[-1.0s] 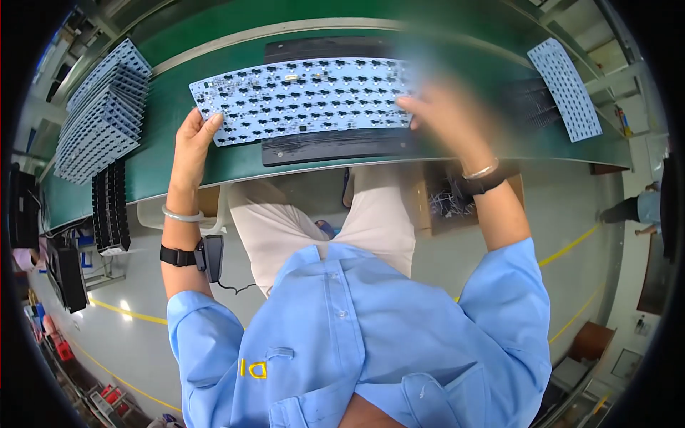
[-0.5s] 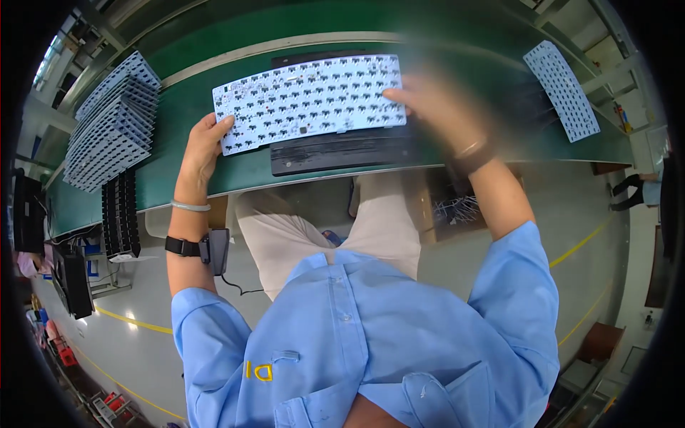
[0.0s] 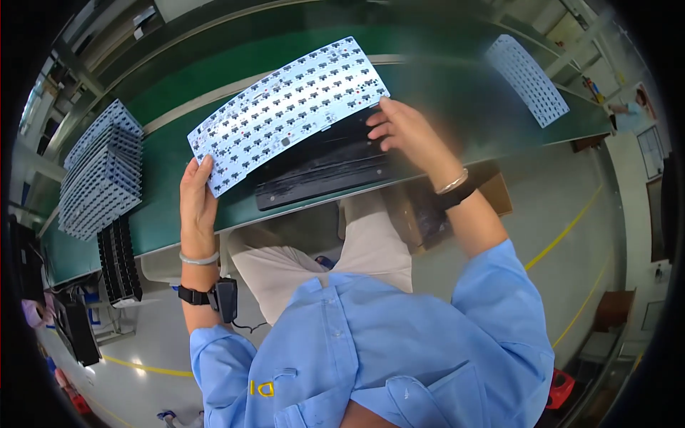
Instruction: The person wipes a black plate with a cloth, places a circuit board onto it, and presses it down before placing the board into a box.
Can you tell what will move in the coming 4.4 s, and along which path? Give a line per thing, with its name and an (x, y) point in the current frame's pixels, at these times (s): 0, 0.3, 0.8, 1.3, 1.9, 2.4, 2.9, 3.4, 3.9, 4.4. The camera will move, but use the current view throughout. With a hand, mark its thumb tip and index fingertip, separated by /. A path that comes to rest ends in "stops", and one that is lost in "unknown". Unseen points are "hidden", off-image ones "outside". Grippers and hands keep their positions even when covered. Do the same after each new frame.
light blue keyboard circuit board: (287, 109) (299, 104) (332, 97) (291, 75) (173, 151) (176, 170) (231, 135) (263, 122) (325, 107) (386, 159)
black cloth with grey striped part: hidden hidden (446, 134) (446, 134) (363, 160) (281, 190) (454, 150) (467, 137) (483, 121) (483, 121)
left hand: (209, 157)/(215, 147) (215, 154)/(218, 142) (241, 148)/(245, 137) (210, 159)/(219, 146) (145, 252)/(142, 236) (153, 274)/(149, 256) (172, 221)/(171, 205) (188, 195)/(187, 180) (217, 165)/(212, 146) (297, 142)/(300, 129)
right hand: (385, 98)/(376, 109) (389, 100)/(384, 110) (392, 115)/(383, 120) (469, 175)/(466, 169) (418, 122)/(411, 108) (299, 177)/(289, 174) (463, 151)/(454, 143) (464, 179)/(458, 177) (465, 109)/(459, 89) (447, 168)/(440, 152)

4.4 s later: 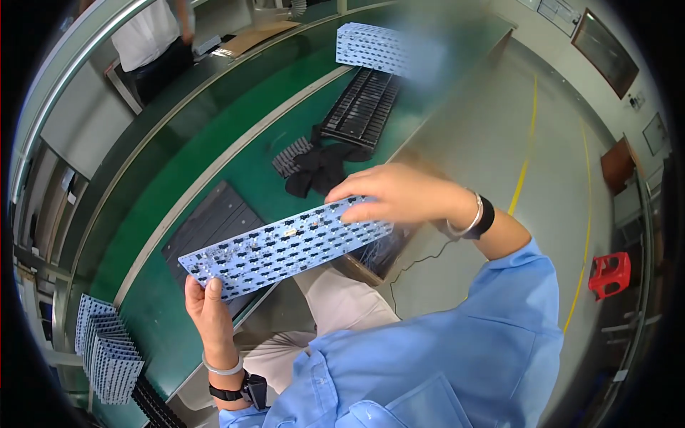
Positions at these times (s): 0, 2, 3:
light blue keyboard circuit board: (287, 246) hidden (348, 60)

